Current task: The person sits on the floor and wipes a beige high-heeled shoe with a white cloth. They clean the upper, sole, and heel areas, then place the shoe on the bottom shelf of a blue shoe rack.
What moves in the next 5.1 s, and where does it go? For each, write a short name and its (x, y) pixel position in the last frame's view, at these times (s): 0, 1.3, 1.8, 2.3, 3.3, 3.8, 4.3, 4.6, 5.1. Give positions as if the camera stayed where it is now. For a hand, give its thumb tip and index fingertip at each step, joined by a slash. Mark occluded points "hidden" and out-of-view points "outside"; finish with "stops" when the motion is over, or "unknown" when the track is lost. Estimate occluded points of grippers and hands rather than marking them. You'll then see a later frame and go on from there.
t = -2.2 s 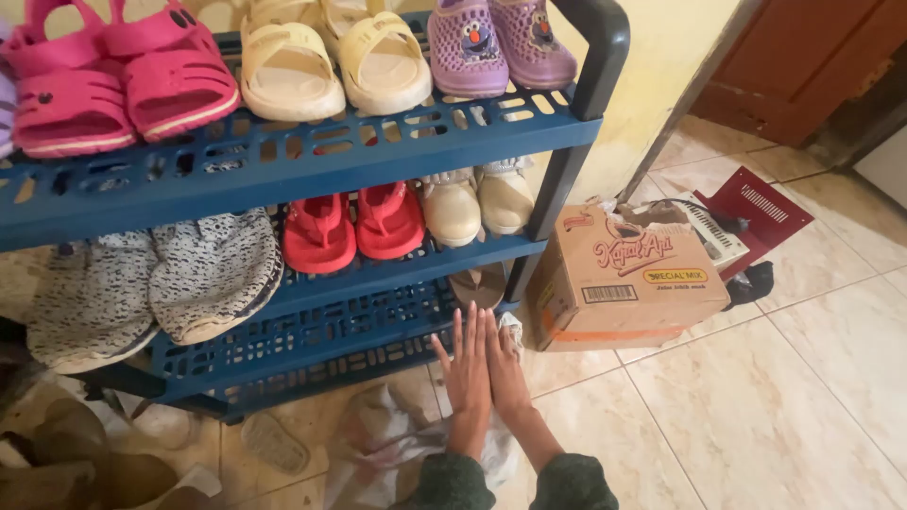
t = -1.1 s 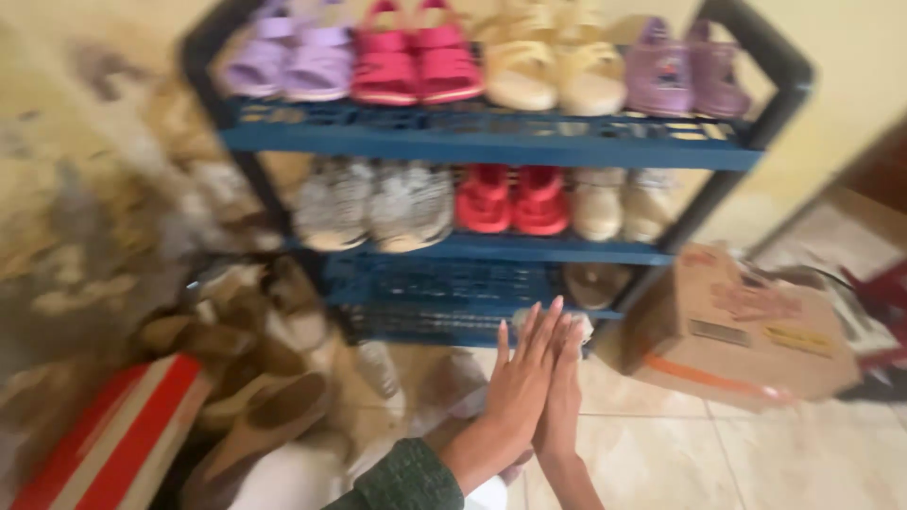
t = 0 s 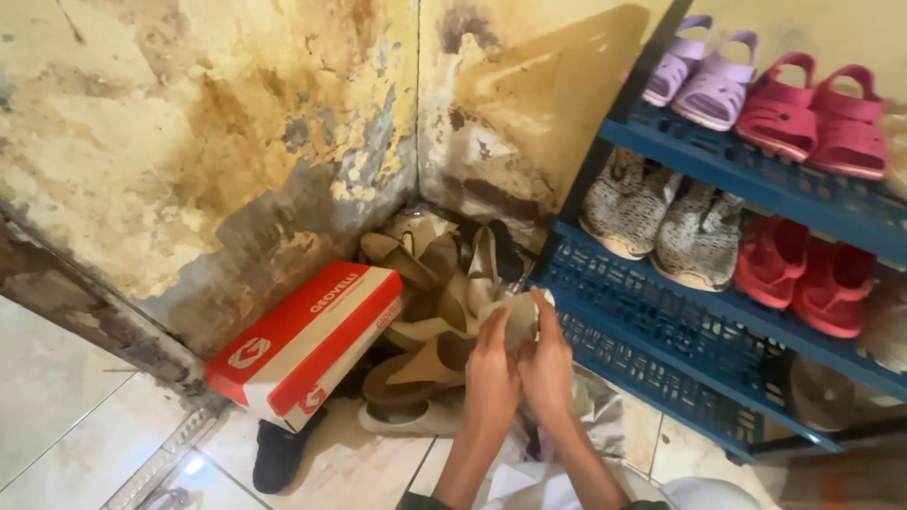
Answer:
beige thong sandal: (422, 370) (422, 370) (449, 365) (455, 372) (450, 382) (456, 382) (450, 382) (450, 388) (452, 390)
white cloth: (522, 317) (467, 358) (472, 354) (488, 350) (501, 375) (503, 379) (501, 363) (502, 365) (506, 377)
left hand: (511, 352)/(503, 306) (452, 368)/(427, 355) (447, 368)/(425, 353) (448, 371)/(435, 370) (453, 379)/(449, 387) (453, 373)/(452, 378) (449, 368)/(447, 378) (452, 373)/(447, 380) (451, 377)/(448, 380)
right hand: (529, 345)/(539, 289) (455, 365)/(466, 353) (454, 365)/(465, 355) (456, 364)/(469, 350) (482, 378)/(492, 376) (489, 372)/(482, 381) (483, 365)/(483, 368) (480, 370)/(479, 356) (484, 376)/(491, 370)

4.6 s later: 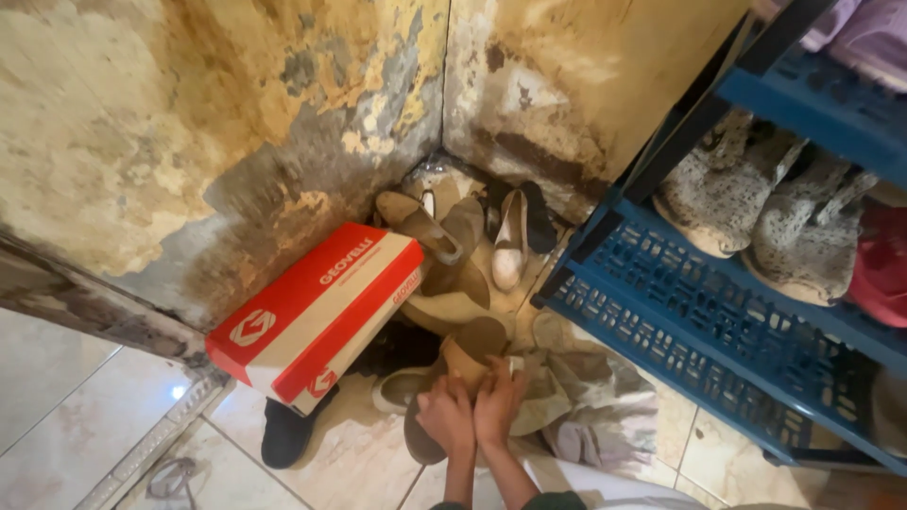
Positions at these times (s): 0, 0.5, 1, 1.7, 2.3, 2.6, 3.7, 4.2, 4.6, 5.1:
beige thong sandal: (456, 382) (457, 384) (457, 381) (458, 384) (458, 386) (463, 385) (619, 381) (846, 472) (821, 461) (829, 458)
white cloth: (516, 371) (519, 382) (521, 392) (519, 397) (520, 395) (527, 394) (692, 416) outside outside outside
left hand: (459, 377)/(454, 383) (458, 381)/(454, 383) (456, 378)/(446, 378) (452, 384)/(450, 378) (458, 377)/(455, 378) (467, 373)/(462, 375) (640, 387)/(621, 379) (886, 461)/(827, 456) (898, 452)/(819, 440) outside/(881, 454)
right hand: (491, 376)/(491, 360) (494, 380)/(502, 373) (488, 371)/(465, 376) (483, 379)/(471, 387) (487, 380)/(473, 386) (496, 374)/(484, 382) (676, 404)/(651, 391) outside outside outside

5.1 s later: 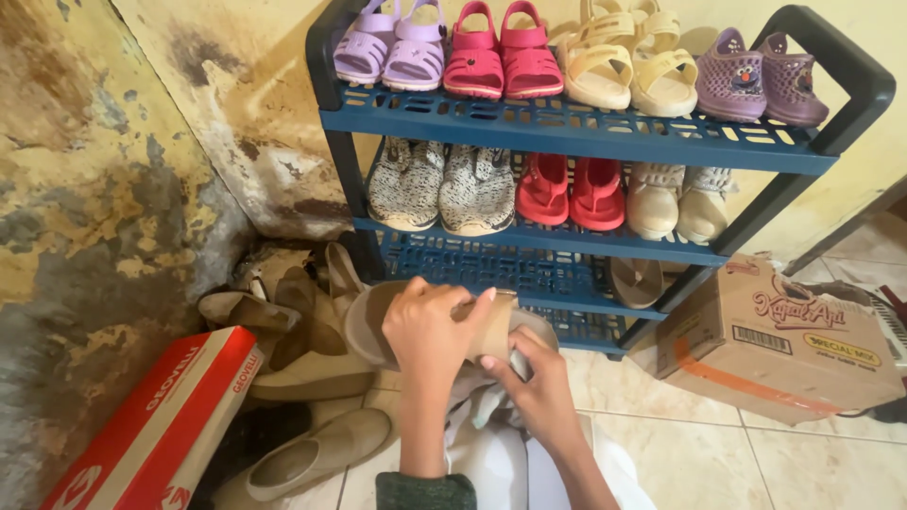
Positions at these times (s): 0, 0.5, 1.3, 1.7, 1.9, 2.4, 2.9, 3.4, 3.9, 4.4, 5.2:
beige thong sandal: (451, 324) (479, 306) (458, 311) (458, 321) (460, 322) (438, 333) (422, 338) (431, 340) (451, 338) (451, 329) (479, 317)
white cloth: (505, 377) (531, 359) (519, 371) (505, 393) (504, 392) (530, 355) (548, 351) (511, 339) (503, 326) (525, 347) (551, 320)
left hand: (487, 292)/(466, 306) (483, 326)/(458, 317) (467, 330)/(461, 319) (472, 332)/(467, 324) (469, 336)/(453, 329) (451, 340)/(432, 332) (449, 330)/(435, 306) (429, 334)/(459, 309) (453, 336)/(482, 316) (434, 332)/(444, 298) (489, 306)/(515, 294)
right hand: (484, 363)/(489, 354) (502, 347)/(508, 336) (528, 357)/(527, 326) (505, 356)/(503, 335) (504, 355)/(498, 332) (552, 342)/(542, 326) (585, 318)/(584, 302) (468, 360)/(461, 345) (506, 300)/(507, 293) (499, 367)/(481, 343) (520, 331)/(508, 308)

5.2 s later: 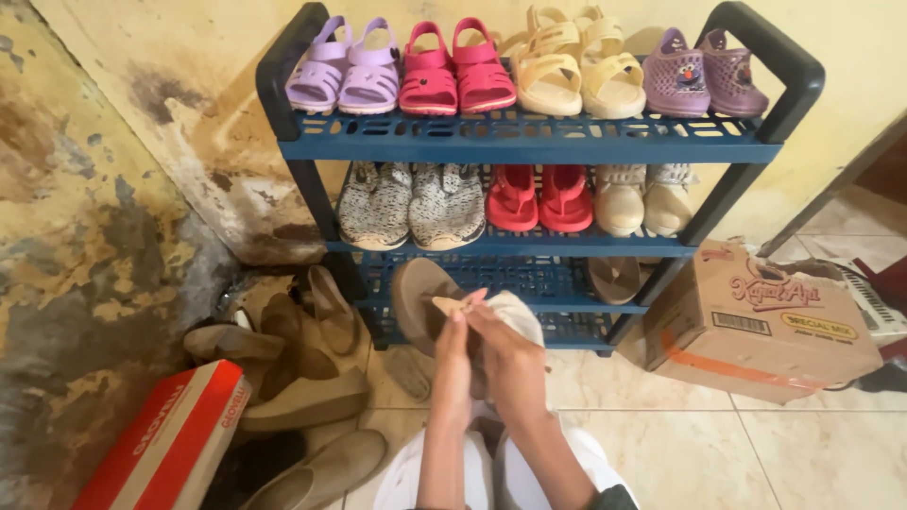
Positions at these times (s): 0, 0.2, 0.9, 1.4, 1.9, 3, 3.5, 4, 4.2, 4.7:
beige thong sandal: (448, 323) (451, 326) (460, 335) (480, 330) (469, 331) (479, 333) (470, 327) stops
white cloth: (516, 320) (519, 324) (553, 348) (513, 311) (512, 329) (515, 320) (515, 323) (507, 311) (504, 310) (510, 333)
left hand: (455, 311)/(482, 296) (461, 312)/(481, 294) (463, 325)/(456, 297) (470, 323)/(490, 320) (461, 317)/(469, 295) (474, 314)/(495, 300) (470, 313)/(488, 300) (479, 320)/(483, 304) (482, 329)/(489, 310) (478, 332)/(484, 296)
right hand: (487, 334)/(473, 312) (491, 338)/(488, 314) (590, 317)/(591, 312) (491, 332)/(484, 308) (502, 366)/(493, 352) (506, 357)/(490, 338) (487, 374)/(480, 331) (482, 344)/(473, 301) (482, 347)/(471, 318) (493, 372)/(488, 362)

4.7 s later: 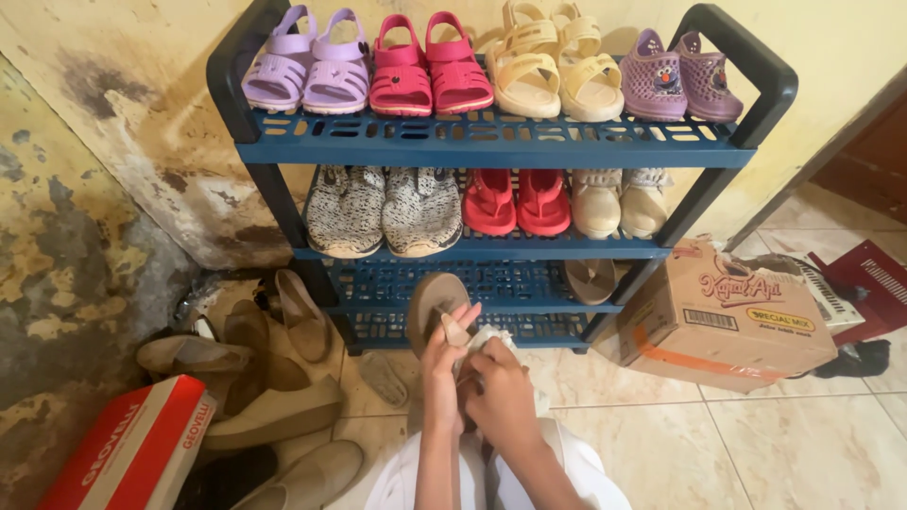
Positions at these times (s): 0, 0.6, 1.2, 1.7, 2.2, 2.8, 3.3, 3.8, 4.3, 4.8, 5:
beige thong sandal: (448, 340) (438, 337) (446, 338) (450, 341) (457, 326) (433, 339) (430, 331) (431, 334) (442, 324) (408, 337) (413, 337)
white cloth: (492, 343) (485, 340) (495, 349) (492, 349) (504, 342) (491, 329) (491, 358) (504, 343) (521, 322) (486, 352) (512, 355)
left hand: (459, 344)/(463, 306) (437, 324)/(456, 303) (436, 326)/(455, 307) (429, 328)/(451, 308) (484, 338)/(490, 322) (438, 327)/(459, 309) (418, 327)/(450, 323) (404, 326)/(421, 311) (490, 341)/(486, 338) (431, 347)/(440, 315) (414, 352)/(428, 318)
right hand: (476, 384)/(470, 374) (477, 360)/(473, 354) (477, 375)/(472, 370) (497, 359)/(488, 335) (508, 340)/(505, 328) (492, 337)/(484, 323) (492, 350)/(494, 330) (504, 343)/(512, 323) (517, 340)/(524, 323) (498, 366)/(485, 342) (522, 338)/(527, 333)

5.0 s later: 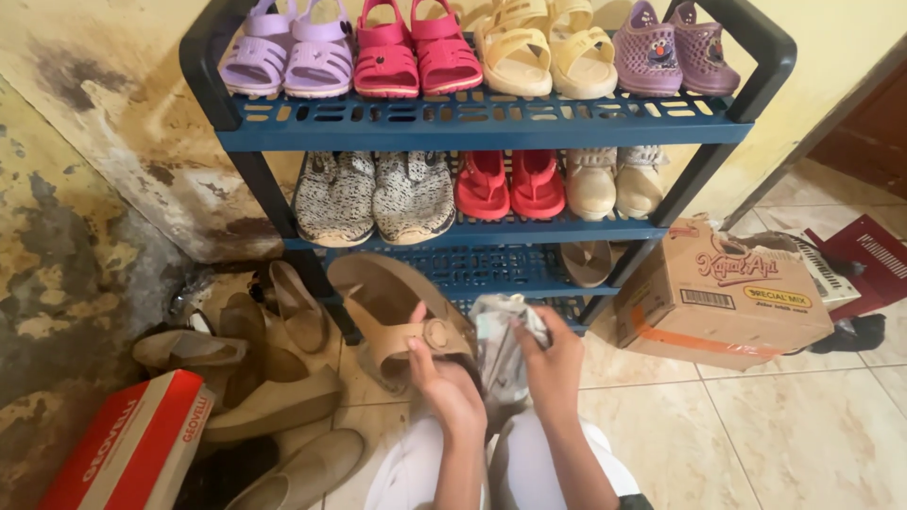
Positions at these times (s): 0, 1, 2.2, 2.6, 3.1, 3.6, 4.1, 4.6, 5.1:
beige thong sandal: (405, 324) (422, 333) (424, 344) (425, 341) (429, 345) (446, 338) (458, 329) (467, 341) (465, 337)
white cloth: (506, 340) (447, 348) (475, 338) (454, 334) (459, 324) (489, 310) (483, 347) (505, 323) (491, 338)
left hand: (407, 339)/(420, 305) (380, 358)/(402, 352) (370, 358)/(393, 368) (379, 356)/(406, 370) (368, 341)/(402, 368) (392, 330)/(422, 370) (394, 329)/(431, 356) (406, 328)/(437, 369) (402, 328)/(432, 363)
right hand: (516, 323)/(521, 318) (469, 369)/(438, 342) (477, 357)/(476, 335) (458, 357)/(444, 330) (463, 347)/(451, 319) (492, 308)/(492, 286) (492, 371)/(485, 349) (502, 320)/(510, 304) (489, 360)/(490, 341)

